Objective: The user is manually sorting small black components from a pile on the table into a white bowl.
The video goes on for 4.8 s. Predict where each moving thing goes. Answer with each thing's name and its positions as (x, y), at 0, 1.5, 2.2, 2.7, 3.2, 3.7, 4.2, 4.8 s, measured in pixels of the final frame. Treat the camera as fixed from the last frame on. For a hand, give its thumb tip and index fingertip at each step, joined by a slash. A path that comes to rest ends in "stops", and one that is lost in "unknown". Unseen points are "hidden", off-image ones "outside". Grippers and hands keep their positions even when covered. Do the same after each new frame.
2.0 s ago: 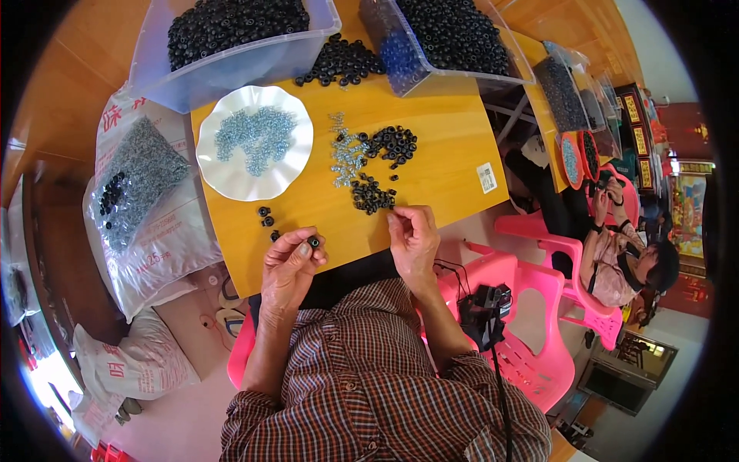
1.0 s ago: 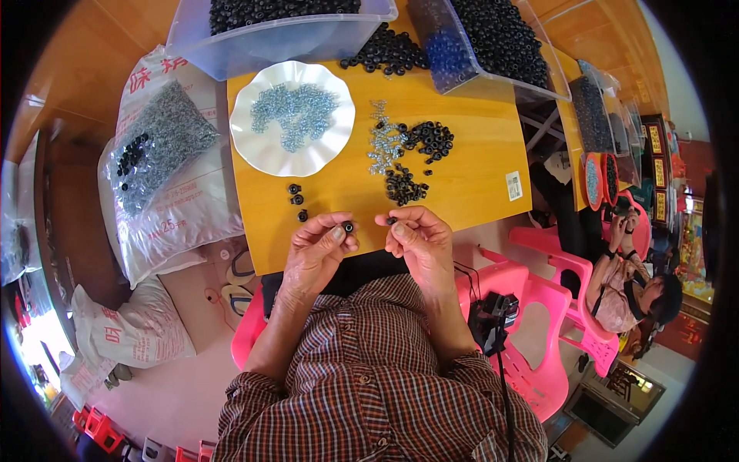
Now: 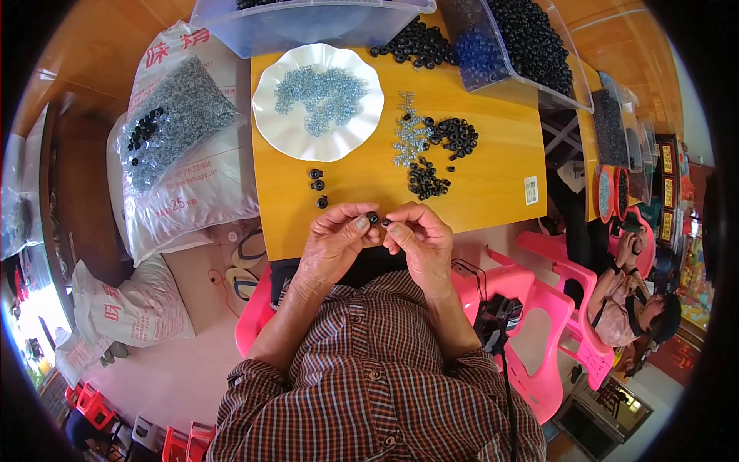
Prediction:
left hand: (358, 221)/(369, 206) (364, 226)/(375, 208) (370, 229)/(379, 212) (370, 227)/(379, 215) (370, 230)/(379, 217) (368, 227)/(379, 213) (369, 228)/(377, 210) (379, 237)/(383, 219)

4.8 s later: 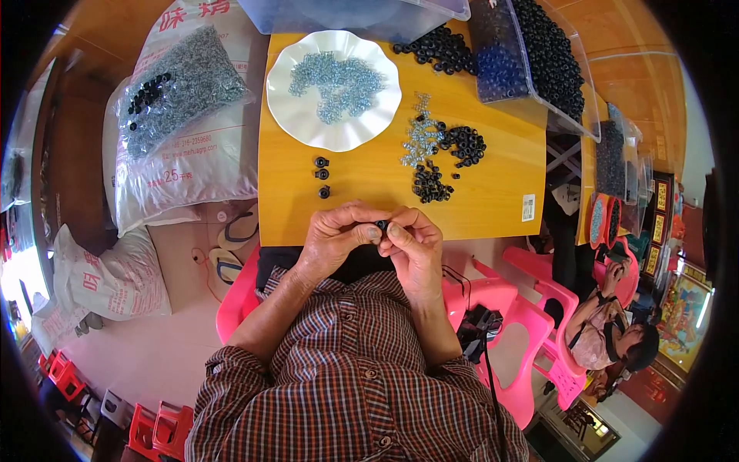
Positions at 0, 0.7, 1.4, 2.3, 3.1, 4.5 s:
black plastic ring cap: (381, 225) (380, 223) (380, 224) (342, 189) hidden hidden
left hand: (377, 235)/(384, 217) (377, 235)/(382, 215) (377, 233)/(381, 216) (335, 192)/(339, 178) (307, 186)/(311, 169) (312, 190)/(314, 175)
right hand: (395, 226)/(395, 226) (401, 227)/(394, 223) (394, 228)/(391, 225) (372, 225)/(369, 223) (424, 214)/(422, 211) (371, 149)/(358, 113)

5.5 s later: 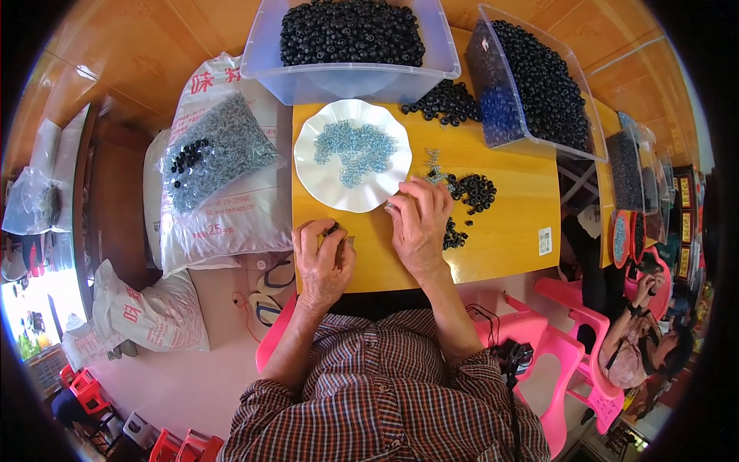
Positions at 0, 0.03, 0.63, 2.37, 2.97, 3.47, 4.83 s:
right hand: (394, 209)/(395, 202) (395, 211)/(397, 204) (412, 221)/(413, 215) (417, 217)/(417, 209) (352, 217)/(355, 183) (389, 206)/(381, 201) (426, 241)/(429, 234)

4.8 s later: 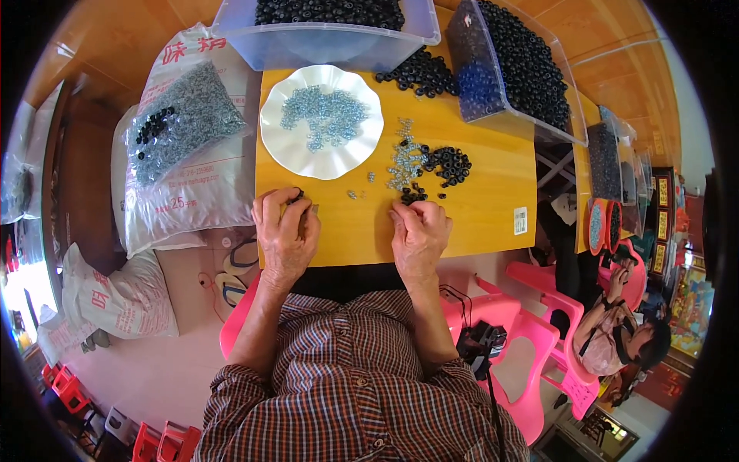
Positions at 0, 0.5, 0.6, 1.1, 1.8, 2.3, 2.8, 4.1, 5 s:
left hand: (309, 213)/(308, 204) (306, 213)/(306, 202) (305, 213)/(307, 202) (326, 222)/(332, 212) (391, 226)/(395, 224) (413, 207)/(413, 203) (423, 175)/(426, 166) (392, 222)/(399, 202) (398, 233)/(404, 211)
right hand: (397, 214)/(400, 206) (404, 210)/(408, 205) (410, 211)/(415, 205) (420, 227)/(426, 215) (405, 236)/(412, 227) (426, 227)/(431, 222) (428, 226)/(429, 221) (431, 234)/(430, 225) (426, 233)/(423, 224)

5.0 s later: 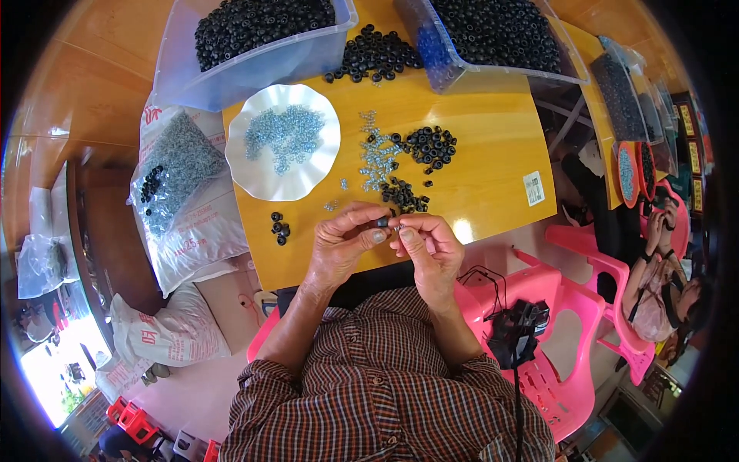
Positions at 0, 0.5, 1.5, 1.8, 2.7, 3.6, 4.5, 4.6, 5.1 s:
left hand: (382, 236)/(382, 212) (367, 229)/(376, 206) (362, 232)/(371, 210) (365, 229)/(376, 211) (374, 234)/(382, 219) (368, 231)/(377, 216) (363, 230)/(374, 215) (361, 228)/(375, 214) (368, 233)/(378, 217)
right hand: (408, 232)/(405, 222) (410, 234)/(406, 224) (401, 234)/(399, 223) (394, 232)/(395, 222) (392, 235)/(395, 228) stops

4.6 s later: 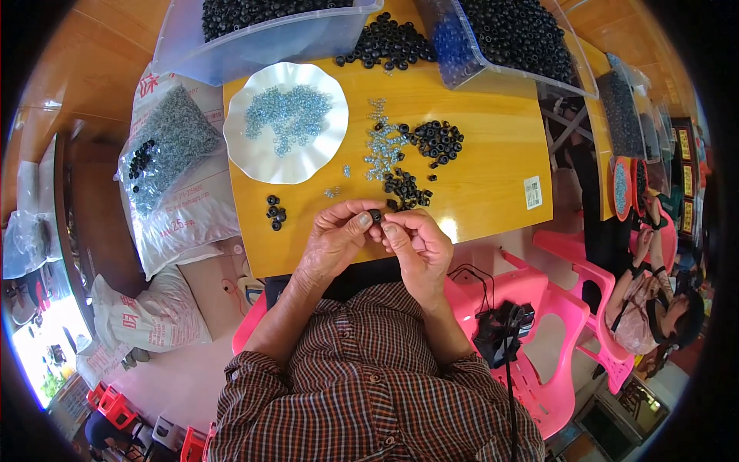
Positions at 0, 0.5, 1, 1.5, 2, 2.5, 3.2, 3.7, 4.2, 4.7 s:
small black plastic plug: (432, 178) (432, 178) (432, 178) (437, 181) (390, 220) (380, 224) stops
right hand: (390, 228)/(390, 217) (389, 224)/(392, 221) (449, 193)/(451, 183) (447, 187)/(444, 176) (397, 226)/(398, 209) (390, 231)/(391, 218) (381, 232)/(383, 221) (381, 233)/(383, 223) (383, 231)/(386, 221) (389, 225)/(386, 218)

